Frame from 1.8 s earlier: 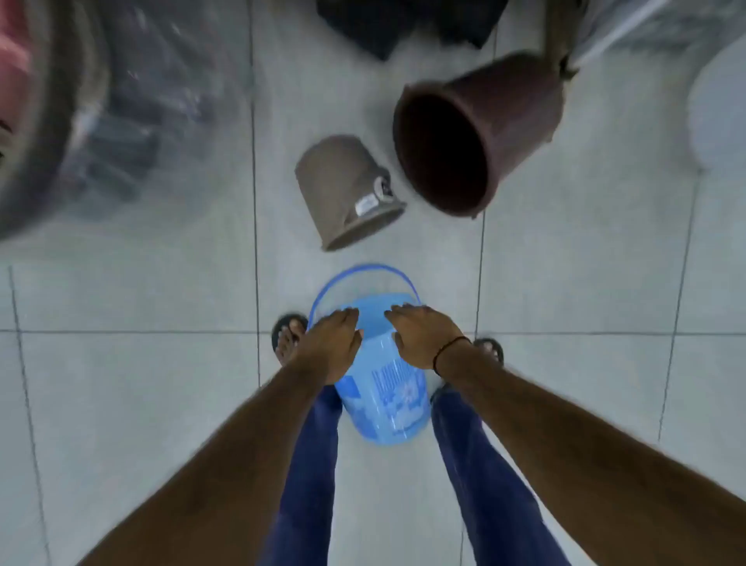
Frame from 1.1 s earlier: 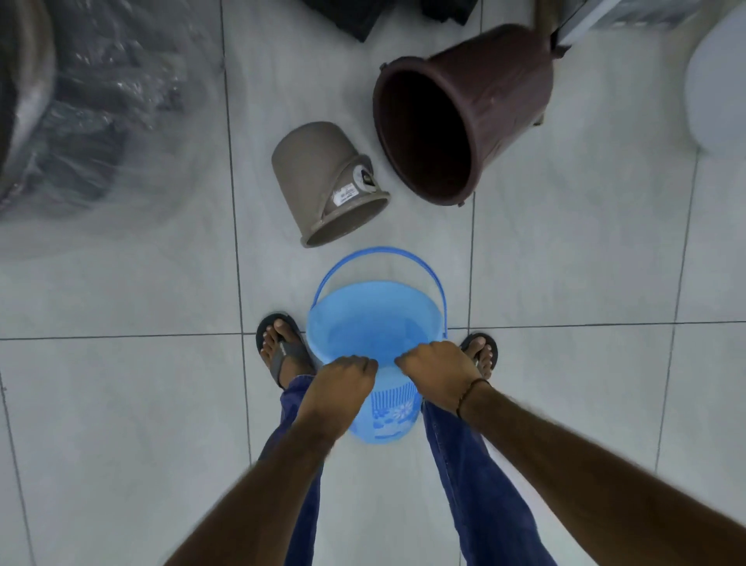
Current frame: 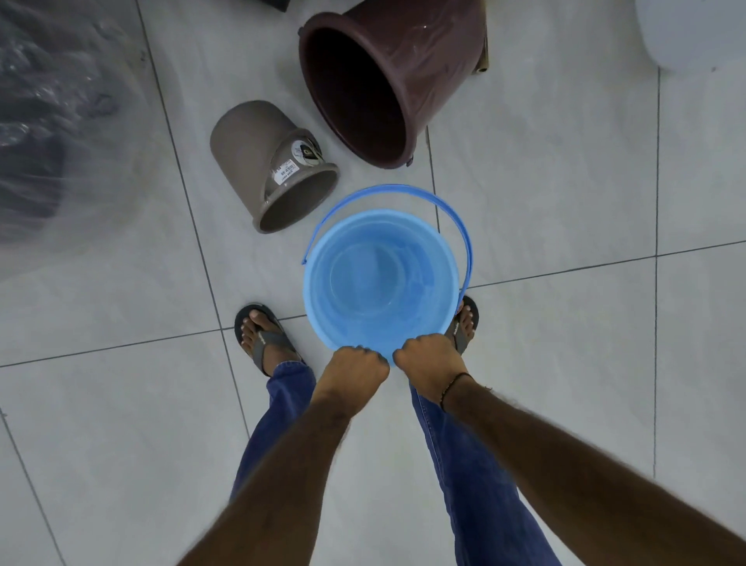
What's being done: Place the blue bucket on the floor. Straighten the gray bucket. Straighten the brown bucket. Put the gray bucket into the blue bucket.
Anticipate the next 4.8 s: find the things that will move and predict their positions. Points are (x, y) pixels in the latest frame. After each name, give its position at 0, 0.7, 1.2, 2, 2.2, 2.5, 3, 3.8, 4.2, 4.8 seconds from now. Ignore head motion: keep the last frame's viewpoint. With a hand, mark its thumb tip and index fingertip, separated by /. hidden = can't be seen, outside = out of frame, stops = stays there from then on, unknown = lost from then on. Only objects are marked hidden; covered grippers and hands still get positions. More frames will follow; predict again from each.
blue plastic bucket: (380, 286) (382, 303) stops
small gray bucket: (273, 166) (273, 166) (274, 154) (230, 146) (226, 168) stops
large brown bucket: (392, 72) (392, 72) (392, 72) (392, 72) (392, 72) (392, 72) (385, 65) (405, 70) (413, 107) (413, 101)
left hand: (352, 380)/(360, 380) (259, 239)/(285, 225) (277, 177)/(311, 192) (156, 201)/(175, 191) (184, 246)/(195, 239) (251, 192)/(252, 190) (412, 122)/(403, 119) (373, 143)/(389, 133) (375, 195)/(395, 165) (202, 224)/(207, 187)
right hand: (419, 359)/(413, 365) (317, 265)/(316, 259) (253, 212)/(263, 216) (248, 194)/(244, 193) (257, 222)/(248, 213) (305, 149)/(294, 143) (383, 60)/(372, 65) (472, 132)/(455, 124) (461, 193)/(448, 182) (261, 197)/(244, 179)

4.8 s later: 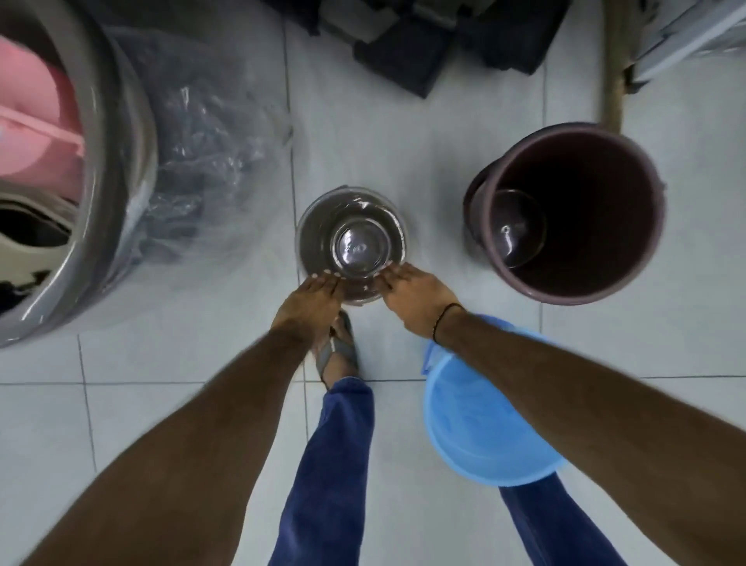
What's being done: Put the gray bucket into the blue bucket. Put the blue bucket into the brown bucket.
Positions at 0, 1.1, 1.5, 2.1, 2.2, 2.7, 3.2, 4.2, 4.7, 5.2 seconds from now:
blue plastic bucket: (490, 408) (490, 408) (490, 408) (490, 408) (490, 408) (490, 408) (483, 399) (455, 376) (701, 66) outside
small gray bucket: (352, 244) (555, 410) (503, 405) (499, 409) (499, 408) (502, 409) (490, 398) (454, 365) (698, 61) outside
left hand: (334, 304)/(344, 270) outside (473, 508)/(477, 485) (464, 465)/(486, 427) (463, 461)/(481, 425) (436, 448)/(462, 413) (446, 461)/(464, 436) (380, 473)/(403, 442) (643, 295)/(596, 287) (672, 257)/(693, 241)
right hand: (401, 291)/(382, 268) (745, 562)/(694, 537) (600, 475)/(582, 467) (580, 478)/(559, 435) (582, 475)/(563, 435) (568, 474)/(540, 432) (556, 459)/(542, 443) (580, 434)/(540, 413) outside outside

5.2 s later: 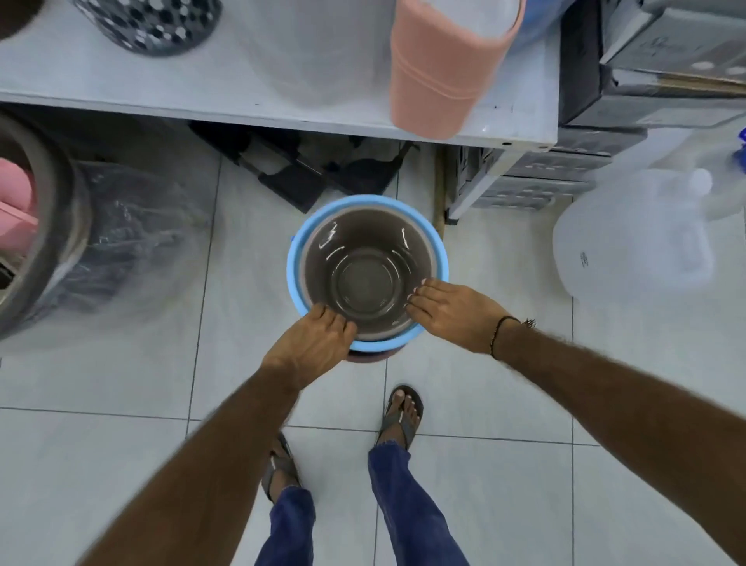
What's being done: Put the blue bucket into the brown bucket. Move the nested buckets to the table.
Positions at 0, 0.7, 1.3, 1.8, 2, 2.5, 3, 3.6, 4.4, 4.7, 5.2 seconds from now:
blue plastic bucket: (367, 273) (369, 307) (368, 318) (370, 317) (367, 316) (370, 317) (359, 344) hidden hidden hidden outside
small gray bucket: (367, 273) (372, 307) (371, 317) (372, 318) (369, 317) (371, 317) (363, 344) hidden hidden hidden outside
large brown bucket: (373, 356) (373, 356) (373, 356) (373, 356) (373, 356) (312, 315) (214, 348) hidden hidden hidden outside
left hand: (316, 337)/(327, 330) (331, 367)/(348, 345) (329, 383)/(352, 349) (343, 380)/(357, 347) (356, 366)/(344, 330) (321, 327)/(317, 327) (302, 363)/(301, 362) unknown
right hand: (447, 320)/(421, 302) (426, 342)/(418, 337) (400, 367)/(389, 347) (392, 371)/(384, 348) (394, 374)/(392, 344) (412, 328)/(421, 333) (410, 348)/(418, 348) unknown

